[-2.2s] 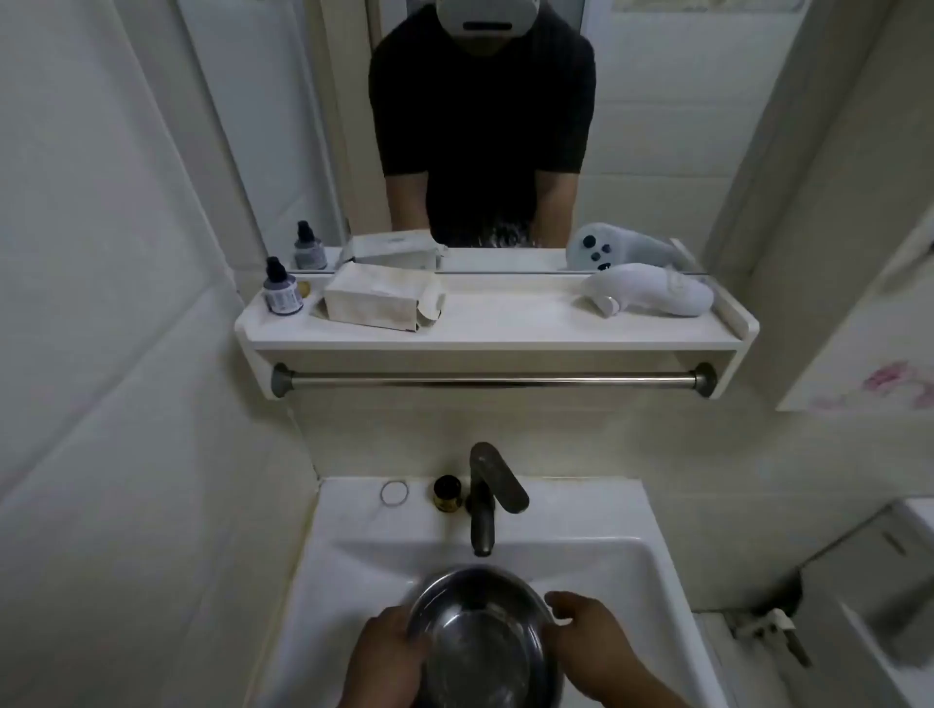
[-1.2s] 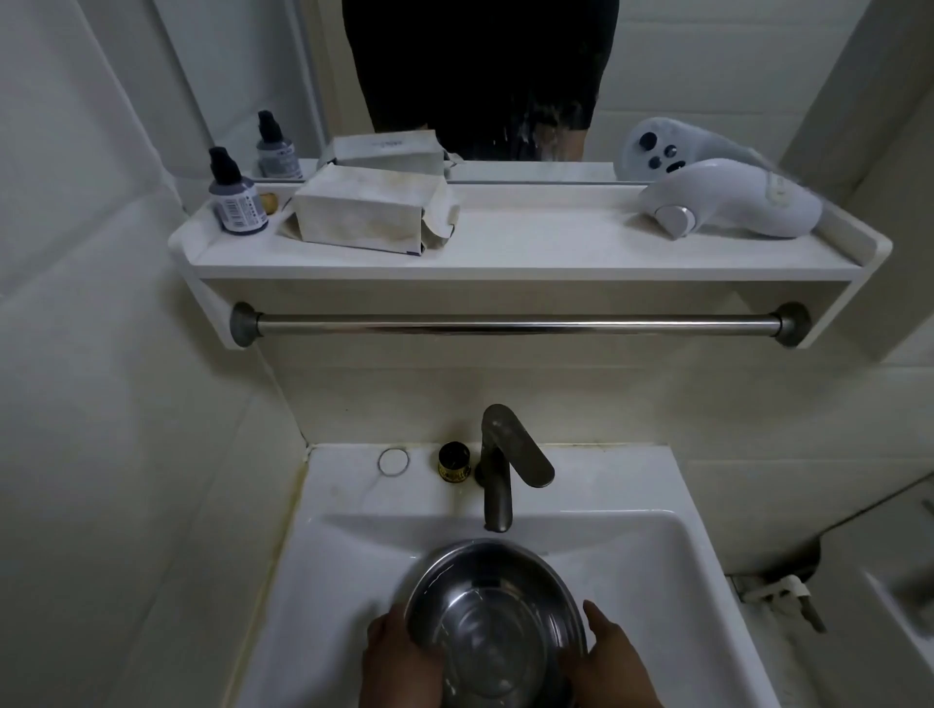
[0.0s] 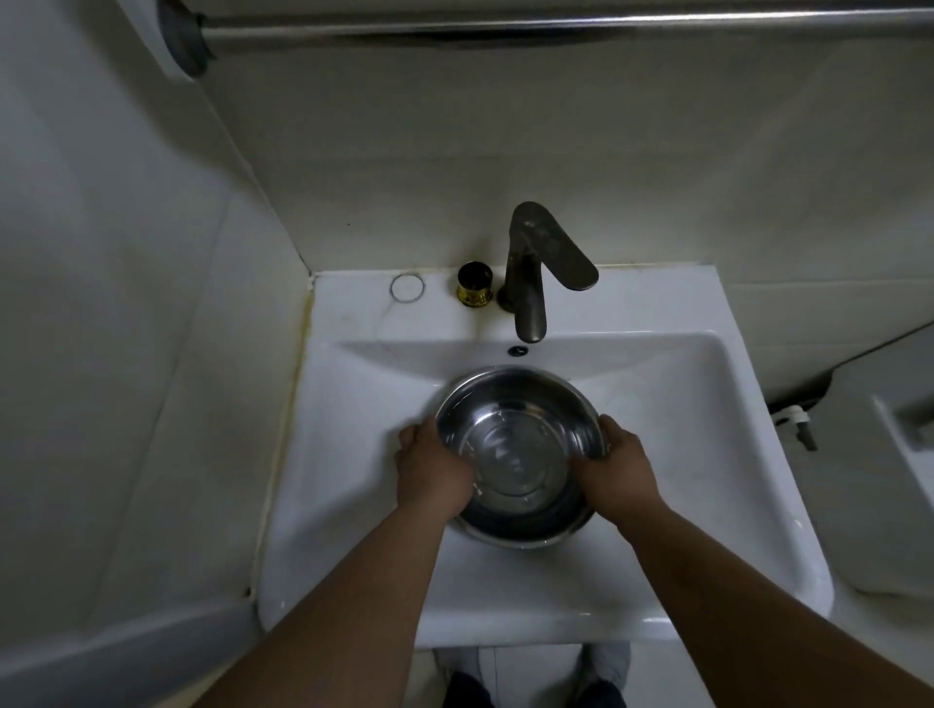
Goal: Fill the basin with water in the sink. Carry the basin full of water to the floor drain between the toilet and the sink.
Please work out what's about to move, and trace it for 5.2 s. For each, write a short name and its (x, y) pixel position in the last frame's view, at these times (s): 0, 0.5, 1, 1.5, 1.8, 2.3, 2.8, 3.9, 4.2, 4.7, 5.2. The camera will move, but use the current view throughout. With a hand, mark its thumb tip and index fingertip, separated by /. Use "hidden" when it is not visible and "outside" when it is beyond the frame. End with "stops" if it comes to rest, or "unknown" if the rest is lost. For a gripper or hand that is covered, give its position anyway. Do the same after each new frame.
stainless steel basin: (518, 455) (518, 456) (520, 455) (518, 455) (516, 456) (515, 456) (515, 456) (533, 463) (561, 470) (669, 499) outside
left hand: (465, 452)/(443, 421) (466, 455)/(434, 421) (458, 452)/(434, 426) (448, 448)/(427, 422) (436, 450)/(445, 433) (432, 435)/(438, 434) (423, 449)/(435, 434) (433, 449)/(449, 442) (448, 452)/(465, 439) (538, 453)/(556, 442) (766, 506)/(789, 496)
right hand: (572, 450)/(576, 438) (581, 454)/(580, 444) (583, 458)/(580, 445) (586, 452)/(579, 442) (593, 462)/(589, 431) (601, 454)/(589, 437) (601, 455)/(590, 434) (635, 462)/(615, 434) (676, 471)/(653, 441) (822, 522)/(793, 481) outside

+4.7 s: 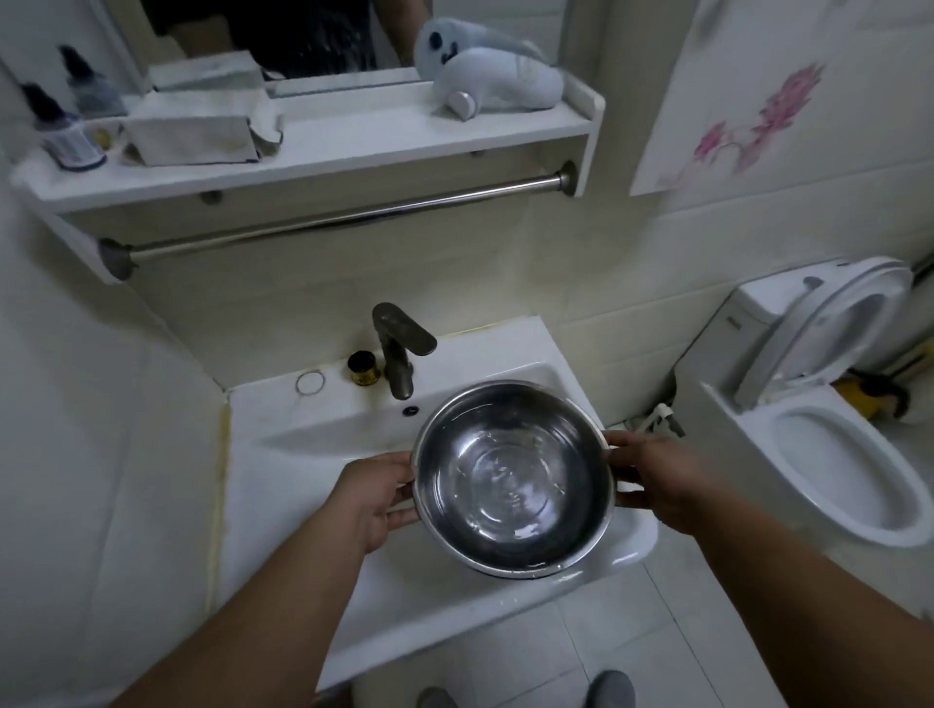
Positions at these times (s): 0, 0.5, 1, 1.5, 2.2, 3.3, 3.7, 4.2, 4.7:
stainless steel basin: (514, 479) (667, 474) (823, 451) (826, 408) (824, 386) (706, 439) (679, 467) (652, 494) (626, 504)
left hand: (420, 474)/(431, 462) (561, 461)/(571, 450) (709, 438)/(710, 425) (723, 391)/(729, 378) (735, 383)/(736, 377) (656, 447)/(656, 435) (634, 474)/(634, 465) (613, 503)/(614, 493) (590, 515)/(590, 506)
right hand: (606, 464)/(586, 443) (777, 461)/(753, 445) outside/(911, 427) outside/(914, 384) (907, 366)/(889, 355) (751, 420)/(738, 413) (717, 447)/(706, 441) (686, 476)/(675, 471) (657, 486)/(648, 481)

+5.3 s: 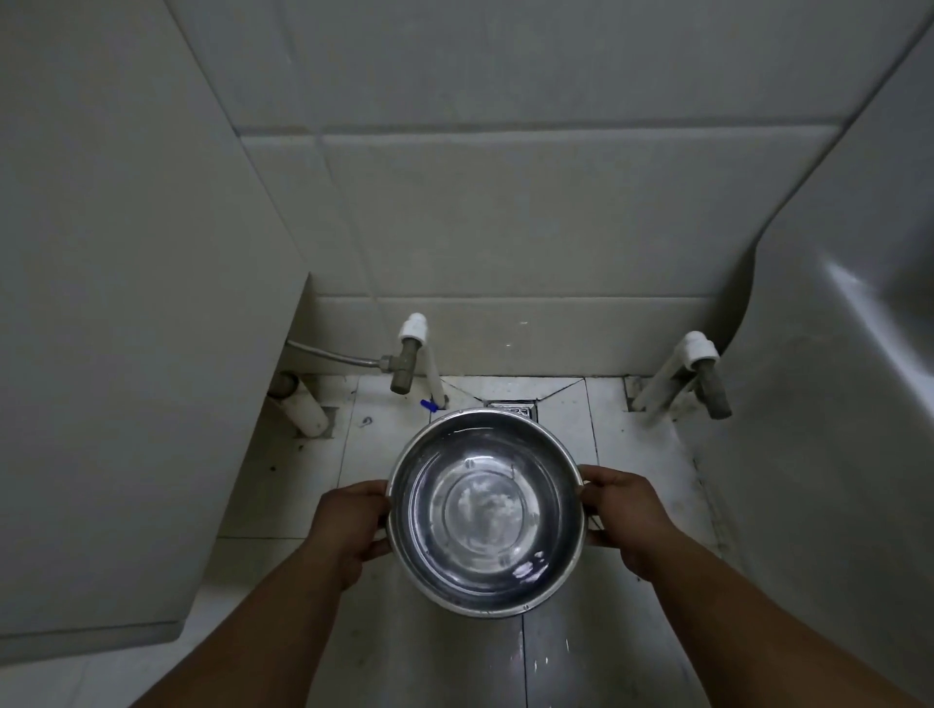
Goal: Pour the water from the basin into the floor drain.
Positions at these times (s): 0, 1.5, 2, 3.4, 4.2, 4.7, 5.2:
left hand: (393, 510)/(409, 495) (417, 497)/(433, 491) (406, 492)/(425, 490) (395, 479)/(411, 475) stops

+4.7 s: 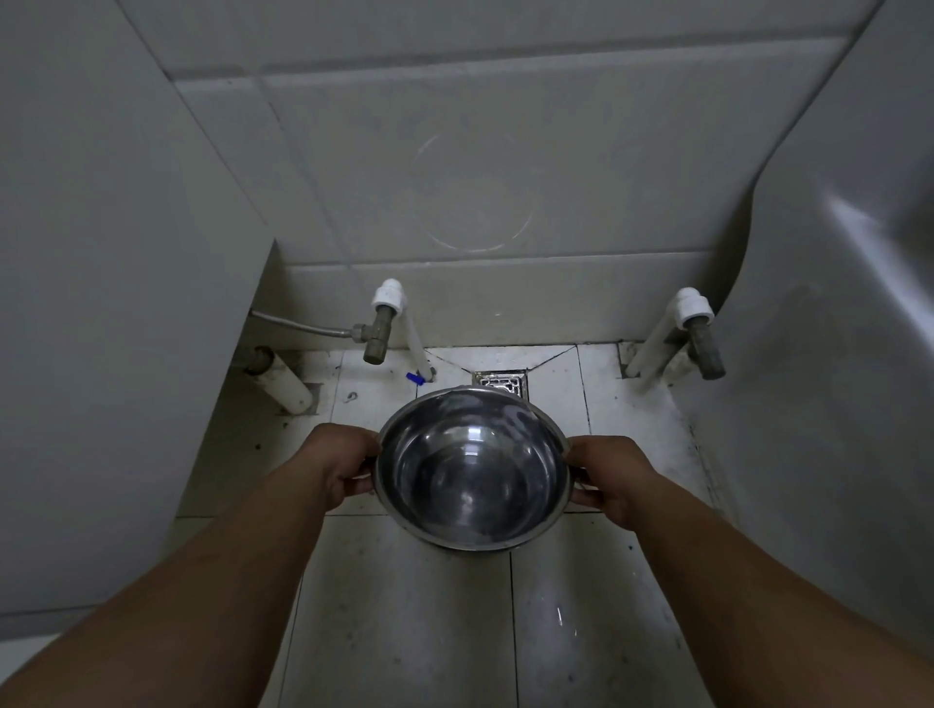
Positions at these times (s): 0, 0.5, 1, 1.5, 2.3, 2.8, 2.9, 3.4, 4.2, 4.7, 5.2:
left hand: (378, 451)/(388, 449) (379, 450)/(389, 447) (376, 451)/(386, 447) (374, 445)/(384, 443) (372, 441)/(381, 441) (372, 440)/(381, 440) (372, 440)/(380, 440) (370, 439)/(376, 436) (373, 433)/(375, 432) stops

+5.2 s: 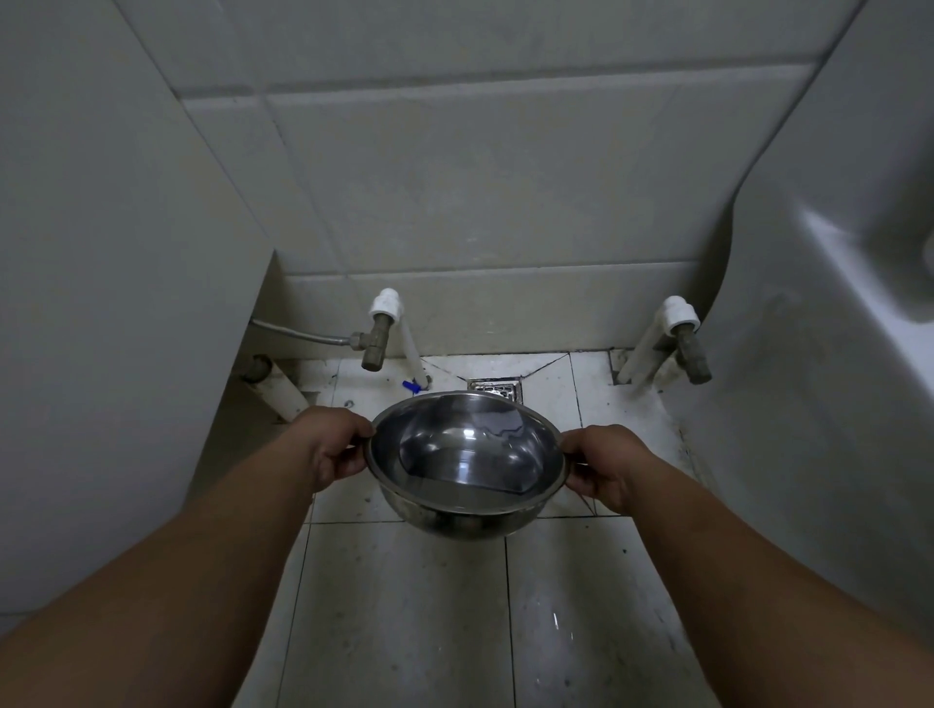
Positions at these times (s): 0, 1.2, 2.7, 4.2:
left hand: (369, 436)/(371, 434) (368, 428)/(370, 422) (367, 416)/(372, 412) (370, 394)/(371, 390)

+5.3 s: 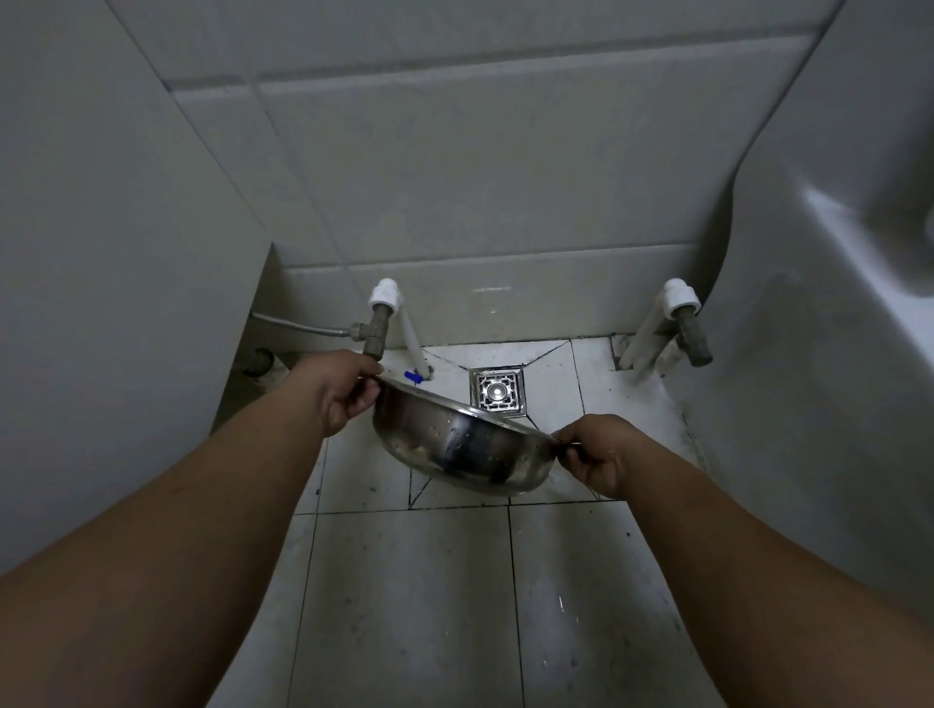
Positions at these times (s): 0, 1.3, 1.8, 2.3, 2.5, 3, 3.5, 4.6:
stainless steel basin: (464, 436) (477, 406) (486, 389) (484, 393) (484, 395) (476, 407) (488, 413) (527, 405)
left hand: (377, 370)/(376, 370) (435, 311)/(428, 306) (466, 281)/(456, 279) (456, 286)/(442, 286) (455, 289)/(441, 288) (434, 309)/(426, 307) (414, 348)/(403, 341) (415, 417)/(424, 409)
right hand: (559, 448)/(550, 444) (557, 466)/(552, 463) (548, 461)/(534, 462) (551, 460)/(538, 462) (551, 461)/(540, 463) (548, 466)/(538, 463) (567, 437)/(557, 427) (637, 387)/(619, 386)

